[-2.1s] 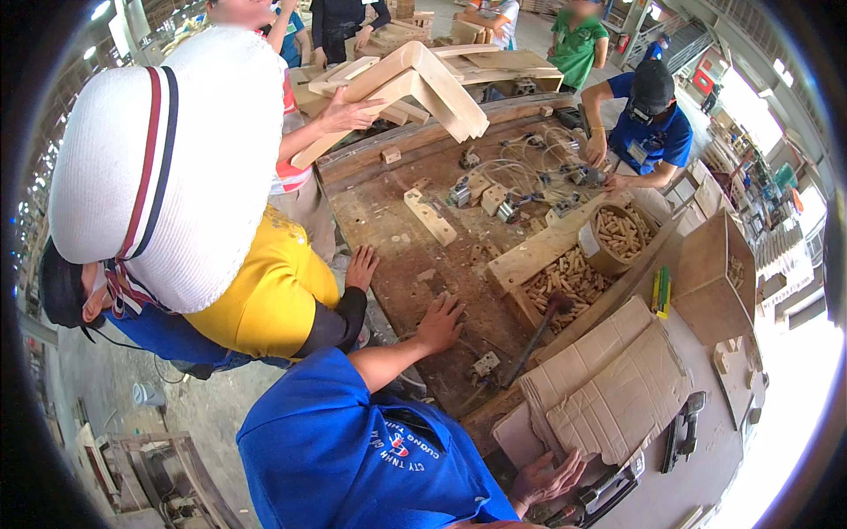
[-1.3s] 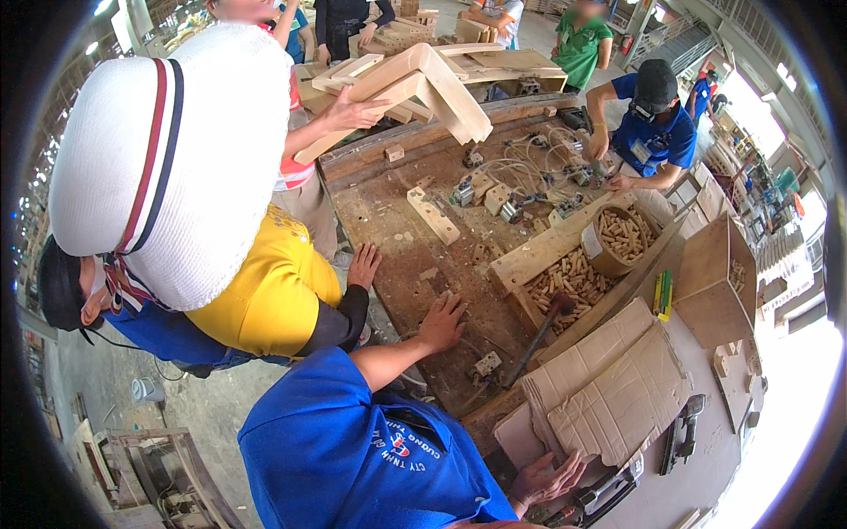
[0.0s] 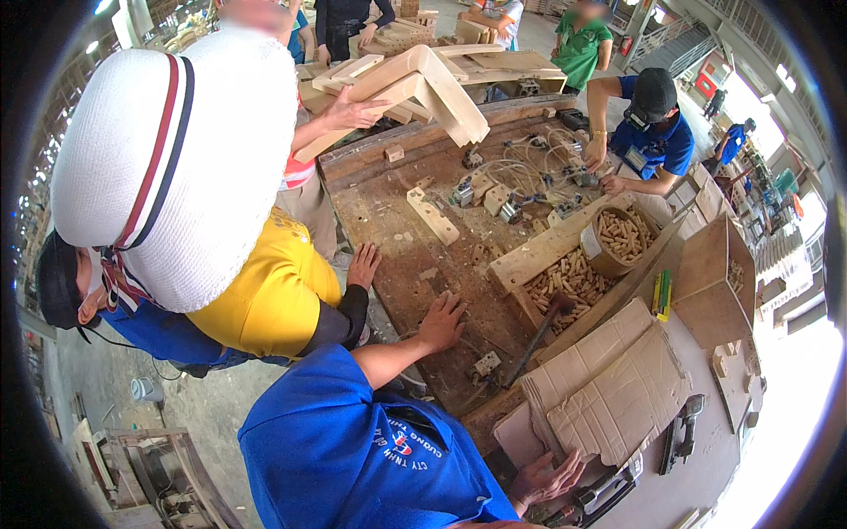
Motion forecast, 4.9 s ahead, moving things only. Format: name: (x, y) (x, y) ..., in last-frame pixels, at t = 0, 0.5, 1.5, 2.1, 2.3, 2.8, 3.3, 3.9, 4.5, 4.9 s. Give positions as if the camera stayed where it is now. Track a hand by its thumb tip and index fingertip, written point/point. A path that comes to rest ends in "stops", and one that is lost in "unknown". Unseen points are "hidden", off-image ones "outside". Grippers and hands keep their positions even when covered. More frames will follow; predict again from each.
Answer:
torn cardboard sheet with jagged edges: (622, 398) (622, 398) (622, 398) (622, 398) (622, 398) (622, 398) (622, 398) (622, 398) (622, 398) (635, 378)
right hand: (554, 455)/(580, 451) (553, 455)/(578, 452) (554, 455)/(577, 452) (552, 454)/(577, 452) (553, 455)/(577, 452) (553, 456)/(577, 452) (552, 456)/(577, 453) (549, 457)/(576, 453) (592, 454)/(608, 457) (616, 412)/(619, 414)

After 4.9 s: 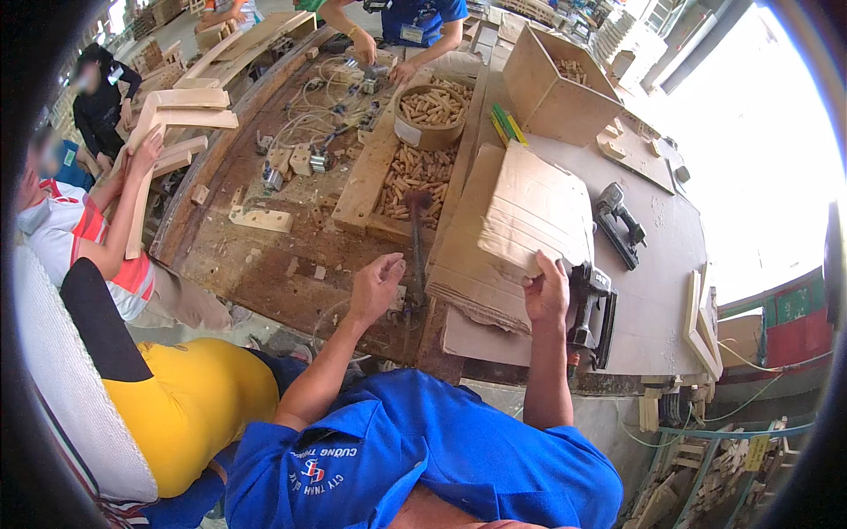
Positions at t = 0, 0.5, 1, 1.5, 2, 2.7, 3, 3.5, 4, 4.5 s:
torn cardboard sheet with jagged edges: (536, 212) (340, 174) (293, 210) (259, 282) (244, 275) (246, 294) (274, 275) (302, 233) (357, 211) (494, 212)
rectangular creased cardboard sheet: (466, 251) (466, 251) (466, 251) (466, 251) (466, 251) (466, 251) (466, 251) (500, 237) (607, 218) (626, 144)
left hand: (403, 260)/(401, 253) (331, 246)/(365, 219) (274, 262)/(269, 251) (252, 312)/(247, 310) (232, 308)/(229, 306) (235, 325)/(233, 323) (256, 318)/(251, 312) (266, 276)/(264, 269) (310, 241)/(311, 233) (451, 243)/(433, 224)
right hand: (538, 253)/(543, 252) (400, 295)/(401, 282) (389, 305)/(383, 274) (383, 338)/(377, 314) (438, 317)/(436, 303) (430, 317)/(427, 300) (446, 307)/(446, 290) (532, 296)/(560, 277) (638, 296)/(641, 289) (636, 248)/(637, 243)

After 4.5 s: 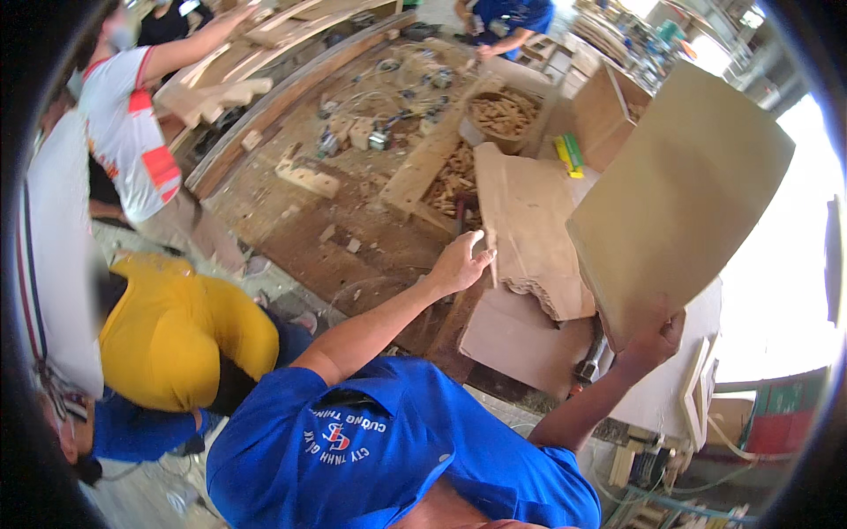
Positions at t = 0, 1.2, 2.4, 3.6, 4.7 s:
torn cardboard sheet with jagged edges: (536, 231) (536, 229) (536, 229) (624, 237) (329, 240)
rectangular creased cardboard sheet: (678, 198) (292, 246) (303, 238) (395, 219) (511, 222)
left hand: (492, 250)/(478, 227) (273, 261)/(265, 259) (290, 256)/(284, 254) (371, 244)/(369, 244) (268, 250)/(272, 249)
right hand: (663, 297)/(664, 294) (358, 345)/(353, 327) (334, 350)/(339, 330) (653, 268)/(650, 261) (377, 268)/(376, 269)

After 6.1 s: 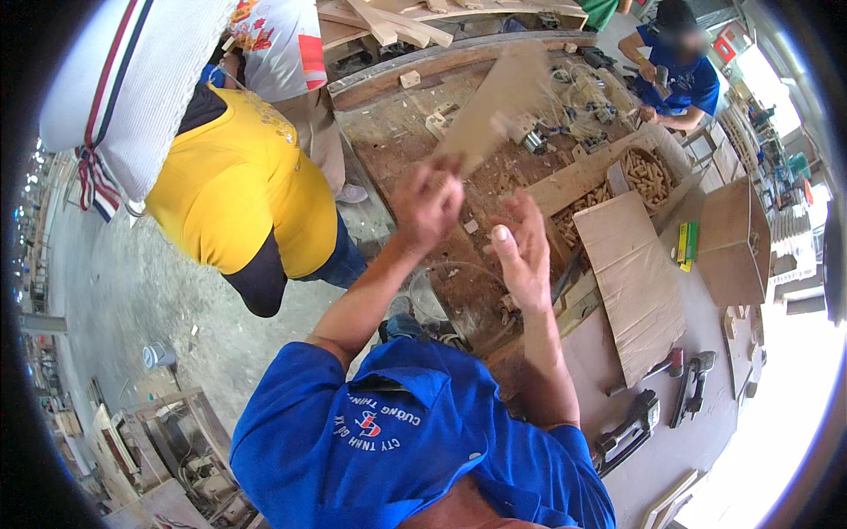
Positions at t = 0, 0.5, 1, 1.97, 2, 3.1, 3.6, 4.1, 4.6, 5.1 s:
torn cardboard sheet with jagged edges: (492, 108) (466, 181) (424, 200) (479, 168) (479, 167) (439, 198) (440, 198) (439, 195) (438, 200) (431, 192)
left hand: (456, 178)/(459, 166) (427, 204)/(435, 190) (381, 220)/(391, 215) (407, 210)/(392, 190) (410, 208)/(399, 192) (395, 209)/(394, 213) (408, 208)/(409, 211) (411, 199)/(411, 198) (412, 205)/(412, 205) (401, 195)/(399, 201)
right hand: (496, 227)/(515, 199) (507, 216)/(500, 198) (506, 231)/(500, 210) (554, 142)/(558, 122) (549, 133)/(555, 109) (450, 280)/(460, 261) (446, 292)/(459, 282) (416, 276)/(434, 271) (415, 279)/(427, 277) (410, 311)/(415, 307)

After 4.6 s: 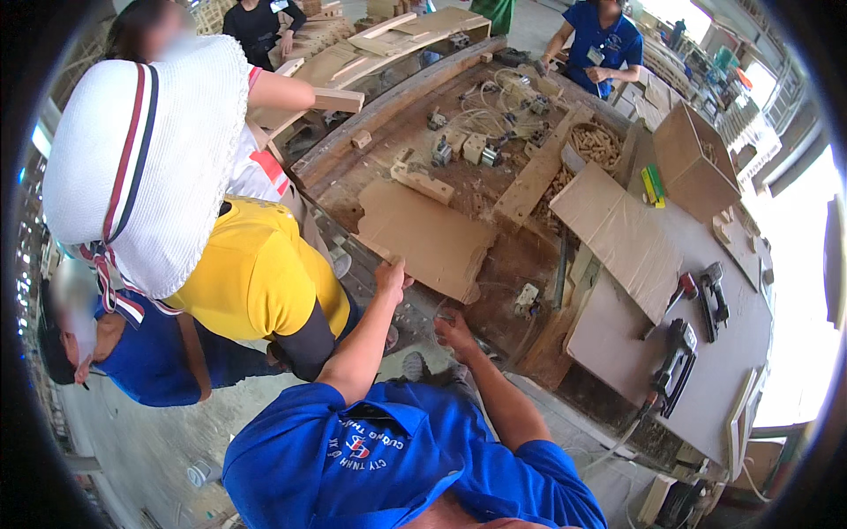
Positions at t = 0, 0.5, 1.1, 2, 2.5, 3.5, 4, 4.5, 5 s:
torn cardboard sheet with jagged edges: (423, 238) (415, 234) (407, 234) (411, 232) (416, 231) (414, 236) (418, 236) (419, 231) (411, 211)
left hand: (404, 251)/(404, 251) (391, 246)/(391, 252) (393, 260)/(394, 258) (386, 247)/(380, 245) (388, 251)/(385, 250) (385, 257)/(384, 263) (382, 252)/(384, 255) (379, 244)/(375, 243) (380, 233)/(372, 235)
right hand: (432, 315)/(441, 310) (438, 345)/(441, 341) (443, 334)/(444, 332) (443, 300)/(449, 298) (441, 301)/(442, 297) (453, 309)/(458, 308) (459, 314)/(464, 313) (461, 312)/(466, 312) (458, 303)/(467, 295)

